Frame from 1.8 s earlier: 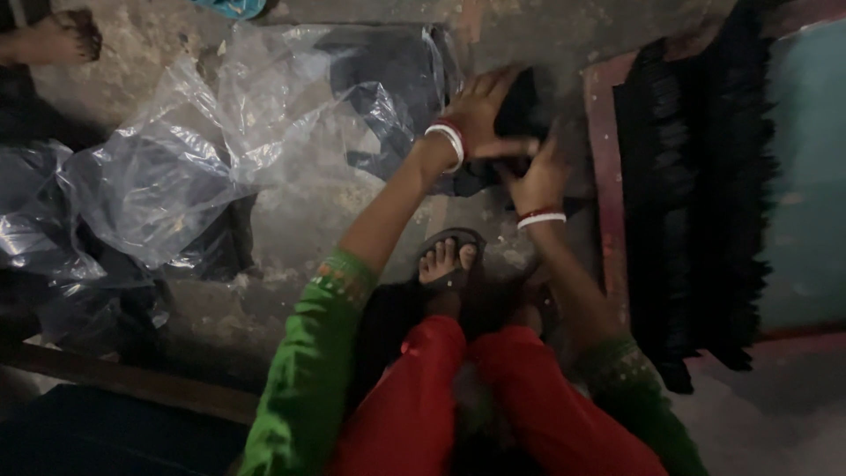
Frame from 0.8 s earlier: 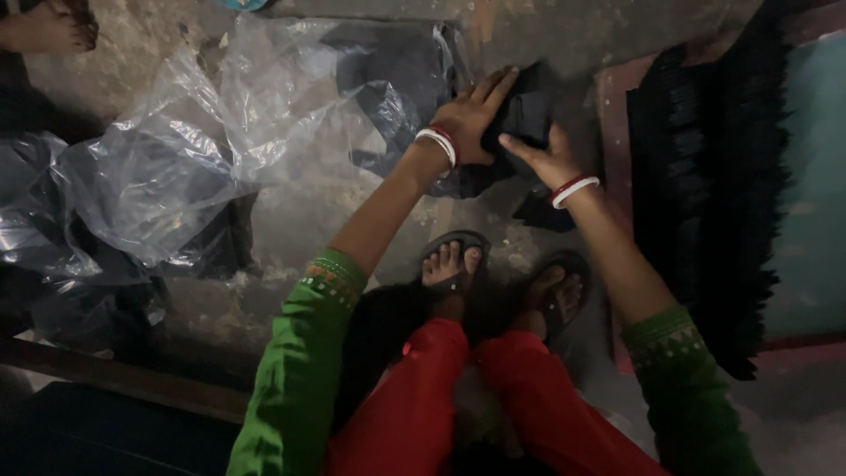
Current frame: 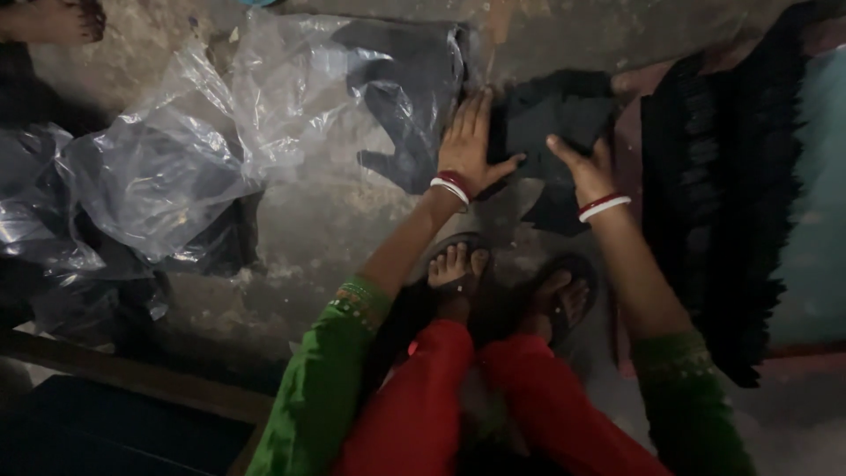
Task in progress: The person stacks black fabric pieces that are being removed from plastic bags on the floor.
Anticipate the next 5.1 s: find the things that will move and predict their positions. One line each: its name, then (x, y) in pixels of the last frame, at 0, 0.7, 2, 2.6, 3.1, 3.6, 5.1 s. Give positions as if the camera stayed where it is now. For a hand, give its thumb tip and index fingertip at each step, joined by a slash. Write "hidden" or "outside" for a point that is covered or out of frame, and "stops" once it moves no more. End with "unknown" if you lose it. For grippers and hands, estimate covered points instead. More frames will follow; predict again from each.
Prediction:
stack of black fabric pieces: (555, 119) (565, 123) (569, 128) (564, 125) (572, 126) (571, 125) (559, 139)
left hand: (520, 161)/(487, 90) (529, 166)/(508, 107) (566, 177)/(570, 81) (553, 156)/(560, 97) (550, 160)/(561, 89) (562, 157)/(571, 85) (545, 174)/(553, 111)
right hand: (550, 138)/(581, 121) (560, 148)/(565, 125) (582, 163)/(600, 135) (559, 132)/(593, 94) (618, 106)/(602, 91) (595, 148)/(611, 109) (554, 150)/(573, 108)

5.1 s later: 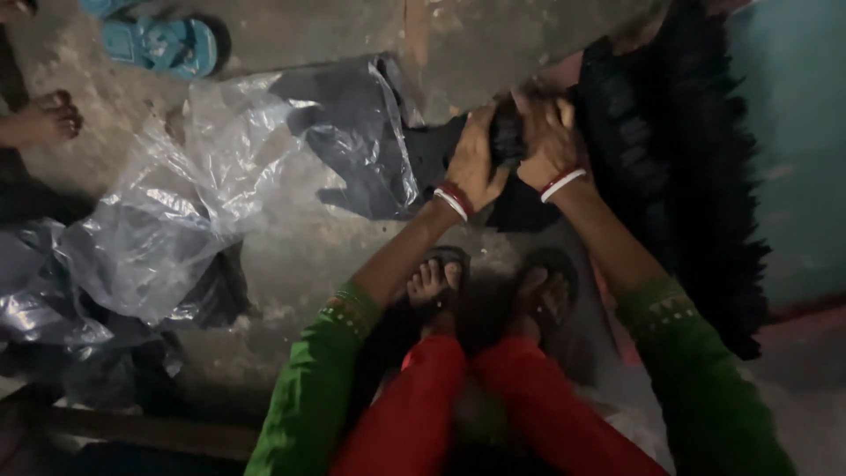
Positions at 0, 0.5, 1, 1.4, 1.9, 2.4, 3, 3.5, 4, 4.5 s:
stack of black fabric pieces: (509, 132) (583, 190) (811, 317) outside (782, 17) outside outside outside stops
small stack of black fabric pieces: (431, 148) (431, 148) (431, 148) (431, 148) (431, 148) (431, 148) (431, 148) (431, 148) (469, 107) (475, 124)
black fabric cutout: (521, 209) (521, 209) (521, 209) (521, 209) (521, 209) (521, 209) (521, 209) (521, 209) (521, 209) (530, 169)
left hand: (504, 169)/(494, 107) (575, 214)/(578, 118) (735, 291)/(843, 219) (687, 213)/(777, 134) (485, 224)/(504, 183) (542, 208)/(560, 166) (533, 199)/(549, 157) (467, 151)/(471, 114) (481, 123)/(429, 76) (466, 155)/(469, 103)
right hand: (510, 143)/(518, 97) (562, 193)/(586, 141) (737, 303)/(803, 279) (831, 183)/outside (754, 74)/outside (808, 43)/outside (777, 60)/outside (842, 27)/outside (514, 194)/(557, 168) (512, 188)/(533, 165)

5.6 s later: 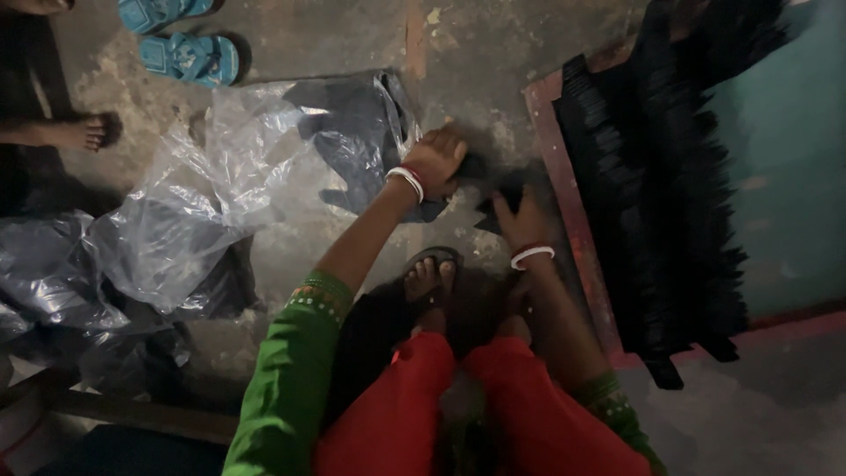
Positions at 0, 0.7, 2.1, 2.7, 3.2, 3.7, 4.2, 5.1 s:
small stack of black fabric pieces: (463, 161) (471, 163) (470, 172) (475, 183) (572, 274) (744, 463) (760, 439) (726, 398)
black fabric cutout: (509, 202) (522, 171) (492, 175) hidden hidden hidden hidden hidden
left hand: (451, 185)/(460, 150) (487, 175)/(472, 143) (489, 171)/(473, 150) (504, 203)/(470, 150) (505, 239)/(498, 188) (661, 345)/(667, 342) (664, 365)/(670, 363) (661, 369)/(751, 359)
right hand: (495, 195)/(520, 185) (514, 166)/(526, 165) (489, 202)/(492, 171) (490, 188)/(495, 185) (554, 279)/(554, 280) (692, 436)/(716, 443) (706, 417)/(714, 403) (696, 392)/(690, 363)

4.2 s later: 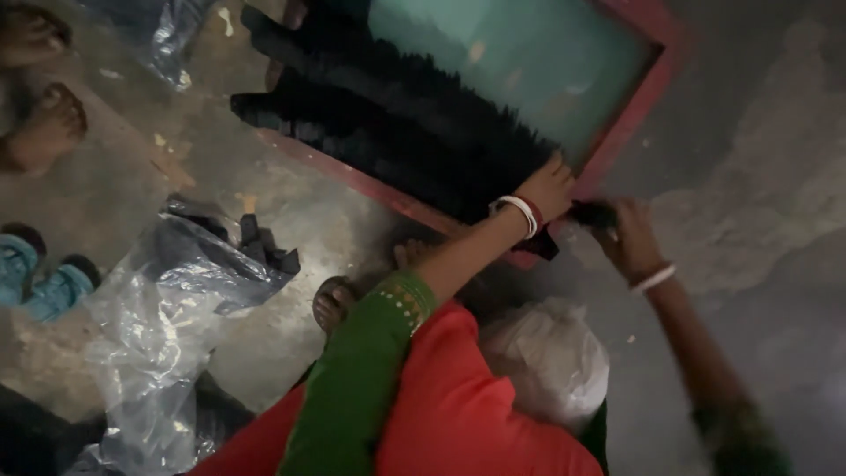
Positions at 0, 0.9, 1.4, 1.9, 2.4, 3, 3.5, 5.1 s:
small stack of black fabric pieces: (591, 214) (563, 201) (567, 204) (557, 195) (563, 224) (539, 154) (538, 185) hidden
left hand: (543, 204)/(551, 197) (540, 210)/(579, 142) (542, 186)/(564, 149) (520, 170)/(548, 145) (368, 194)/(363, 158) (212, 326)/(204, 294) (226, 315)/(219, 287) outside
right hand: (594, 219)/(590, 202) (593, 199)/(568, 182) (593, 183)/(563, 182) (590, 180)/(559, 175) (590, 225)/(571, 214) (567, 145)/(543, 132) (568, 177)/(542, 163) (218, 222)/(220, 196)

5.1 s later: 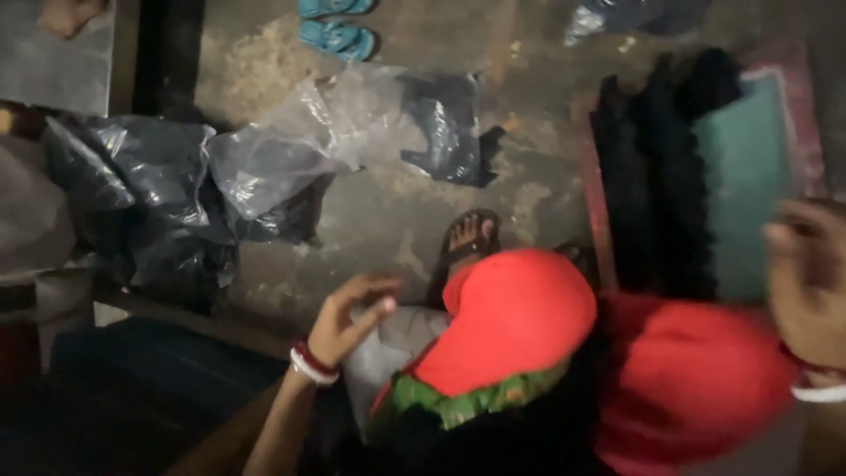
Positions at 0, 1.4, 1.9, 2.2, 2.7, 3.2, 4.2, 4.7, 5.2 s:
clear plastic bag of black fabric: (403, 122) (434, 135) (440, 137) (437, 136) (431, 139) (420, 142) (417, 135) (407, 145) (409, 149)
loose pile of black fabric pieces: hidden (466, 150) (466, 150) (466, 150) (466, 150) (471, 182) (471, 205) (531, 197) (541, 181)
left hand: (390, 310)/(399, 289) (448, 177)/(441, 166) (448, 187)/(439, 176) (447, 185)/(439, 172) (443, 187)/(438, 174) (429, 187)/(420, 179) (412, 178)/(403, 172) (384, 183)/(379, 183) (378, 188)/(373, 188)
right hand: (750, 219)/(761, 207) (489, 147)/(488, 149) (484, 170)/(487, 176) (483, 171)/(483, 171) (473, 181)/(493, 170) (501, 212)/(487, 187) (473, 184)/(476, 180) (507, 187)/(514, 184) (514, 171)/(523, 144)

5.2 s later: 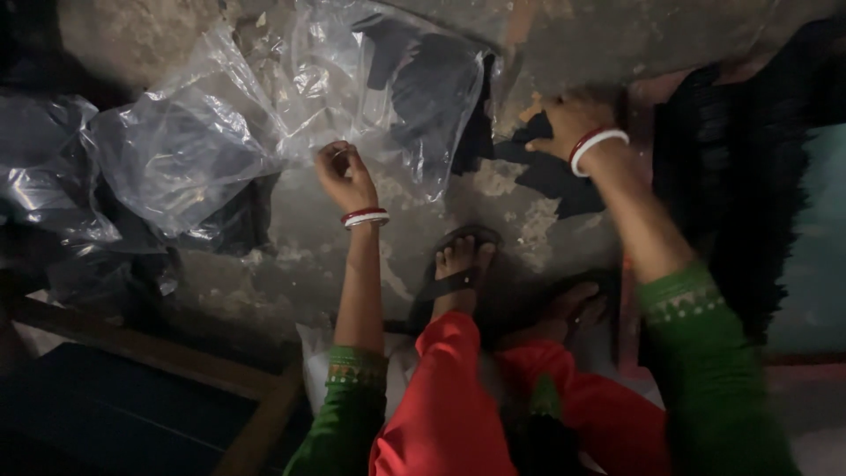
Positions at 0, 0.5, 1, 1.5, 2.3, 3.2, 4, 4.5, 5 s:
clear plastic bag of black fabric: (394, 95) (409, 86) (416, 88) (411, 92) (414, 88) (412, 98) stops
loose pile of black fabric pieces: (555, 161) (572, 160) (572, 160) (572, 160) (572, 160) (572, 160) (571, 167) (571, 164) (568, 160)
small bundle of black fabric pieces: hidden hidden hidden hidden (462, 155) (513, 211) (513, 200) (536, 200) (545, 212)
left hand: (350, 146)/(343, 146) (418, 156)/(376, 119) (418, 154)/(397, 121) (415, 152)/(402, 128) (421, 152)/(405, 145) (522, 209)/(505, 198) (517, 213)/(505, 189) (547, 203)/(523, 173) (550, 229)/(541, 192)
right hand: (527, 145)/(542, 108) (470, 145)/(490, 111) (474, 144)/(483, 127) (454, 155)/(463, 139) (442, 158)/(453, 142) (529, 236)/(538, 197) (573, 212)/(608, 182) (574, 213)/(587, 193) (583, 213)/(587, 196)

